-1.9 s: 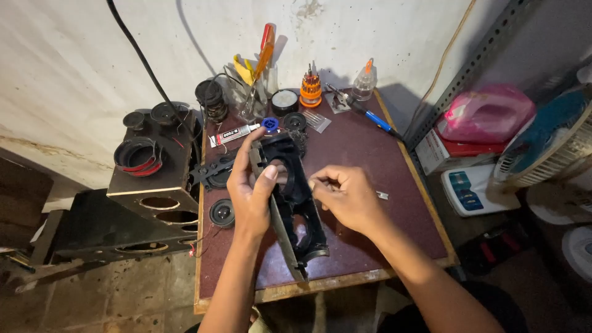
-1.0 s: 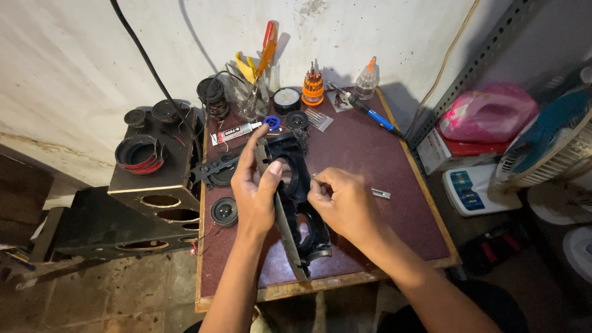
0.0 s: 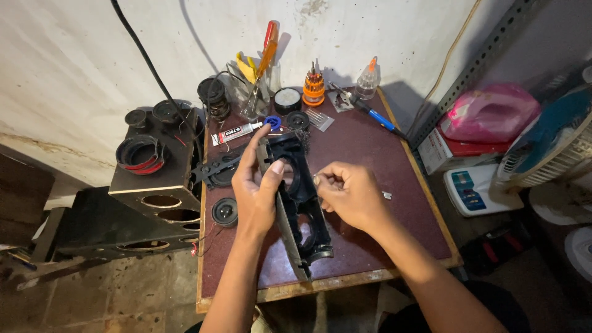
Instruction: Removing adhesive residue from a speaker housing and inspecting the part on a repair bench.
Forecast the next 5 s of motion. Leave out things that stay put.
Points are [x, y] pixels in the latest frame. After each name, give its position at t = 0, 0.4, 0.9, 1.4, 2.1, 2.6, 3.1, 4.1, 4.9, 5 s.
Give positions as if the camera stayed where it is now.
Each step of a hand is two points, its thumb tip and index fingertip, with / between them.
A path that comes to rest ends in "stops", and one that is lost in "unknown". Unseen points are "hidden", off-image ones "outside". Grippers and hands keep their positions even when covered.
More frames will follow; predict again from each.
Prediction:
left hand: [280, 165]/[267, 129] [281, 164]/[269, 128] [279, 163]/[268, 128] [279, 163]/[267, 129] [283, 167]/[269, 129] [280, 162]/[267, 127] [274, 162]/[266, 126] [291, 171]/[282, 129] [293, 169]/[275, 128] [295, 167]/[275, 123]
right hand: [316, 181]/[315, 183] [322, 179]/[316, 181] [321, 174]/[314, 178] [324, 172]/[315, 180] [316, 179]/[315, 181] [321, 176]/[317, 179] [331, 186]/[326, 195] [322, 182]/[317, 178] [321, 178]/[320, 179] [321, 178]/[322, 181]

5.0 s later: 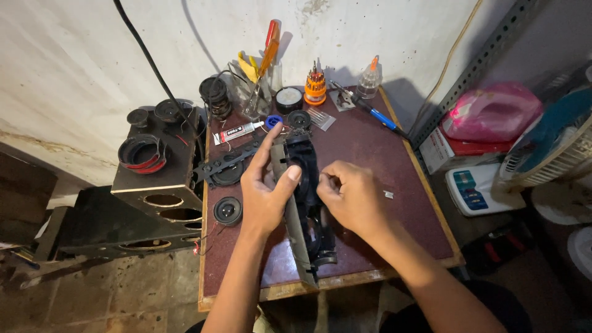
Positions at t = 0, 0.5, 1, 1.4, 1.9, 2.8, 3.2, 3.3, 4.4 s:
right hand: [323, 177]/[324, 180] [324, 179]/[324, 180] [325, 176]/[321, 179] [326, 171]/[320, 173] [329, 161]/[323, 167] [334, 154]/[329, 158] [334, 153]/[329, 158] [336, 153]/[330, 157] [349, 250]/[352, 243]

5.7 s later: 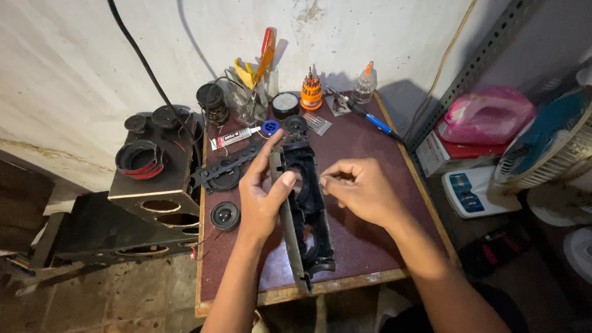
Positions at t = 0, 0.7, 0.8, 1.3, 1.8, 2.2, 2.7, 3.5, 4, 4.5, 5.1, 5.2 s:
right hand: [327, 185]/[319, 180] [323, 183]/[325, 183] [324, 185]/[326, 184] [330, 175]/[328, 175] [347, 189]/[331, 191] [348, 204]/[334, 201] [333, 182]/[323, 178] [331, 184]/[324, 182] [328, 182]/[324, 184] [330, 181]/[326, 183] stops

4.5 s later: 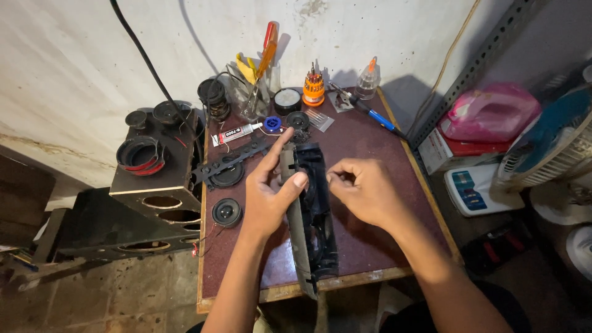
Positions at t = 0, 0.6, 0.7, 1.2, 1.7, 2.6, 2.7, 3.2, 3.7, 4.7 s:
left hand: [301, 174]/[285, 133] [301, 171]/[289, 132] [300, 171]/[289, 131] [301, 173]/[286, 132] [304, 173]/[290, 136] [274, 163]/[283, 131] [275, 162]/[284, 130] [286, 164]/[288, 132] [288, 161]/[286, 131] [294, 161]/[292, 133]
right hand: [332, 178]/[328, 180] [331, 177]/[324, 178] [335, 178]/[325, 178] [328, 176]/[327, 178] [328, 182]/[333, 186] [335, 168]/[334, 169] [322, 183]/[328, 169] [326, 169]/[329, 176] [327, 164]/[330, 173] [336, 152]/[331, 159]

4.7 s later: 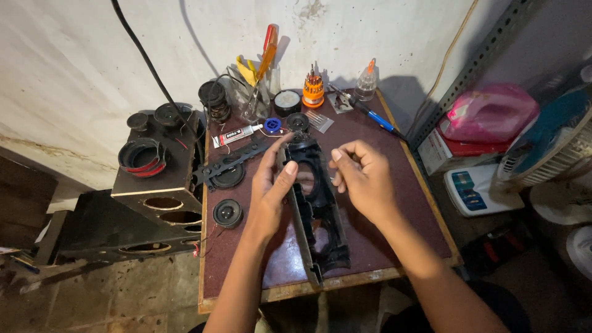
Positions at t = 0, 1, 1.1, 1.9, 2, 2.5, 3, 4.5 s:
left hand: [294, 162]/[293, 134] [299, 165]/[294, 136] [298, 165]/[294, 136] [293, 164]/[295, 136] [293, 164]/[296, 136] [298, 167]/[300, 139] [306, 174]/[296, 137] [309, 171]/[300, 137]
right hand: [336, 153]/[331, 160] [331, 174]/[332, 170] [332, 173]/[333, 172] [344, 187]/[340, 192] [353, 208]/[346, 223] [333, 180]/[330, 178] [332, 171]/[333, 176] [332, 169]/[337, 178]

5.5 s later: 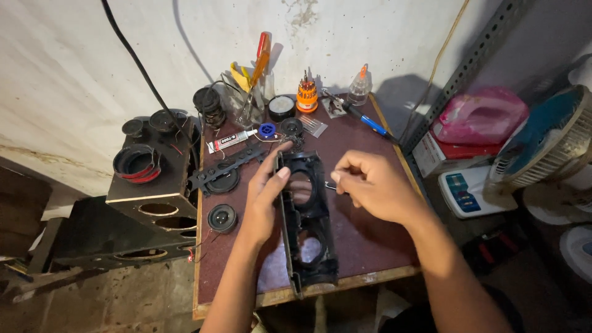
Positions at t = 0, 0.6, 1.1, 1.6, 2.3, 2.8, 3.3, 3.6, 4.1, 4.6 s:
black plastic speaker housing: [306, 221] [303, 227] [303, 228] [304, 230] [309, 230] [308, 236] [310, 190] [294, 148] [242, 168] [240, 166]
left hand: [288, 170]/[293, 144] [275, 171]/[287, 146] [281, 180]/[295, 144] [283, 184]/[298, 146] [291, 178]/[294, 153] [283, 163]/[296, 165] [253, 157]/[293, 148] [263, 167]/[263, 160] [276, 170]/[233, 146] [263, 182]/[224, 161]
right hand: [340, 178]/[335, 186] [337, 175]/[327, 159] [328, 173]/[318, 158] [329, 170]/[321, 158] [332, 165]/[327, 164] [327, 170]/[321, 174] [365, 142]/[359, 135] [370, 144]/[362, 134] [322, 168]/[314, 158] [306, 183]/[302, 168]

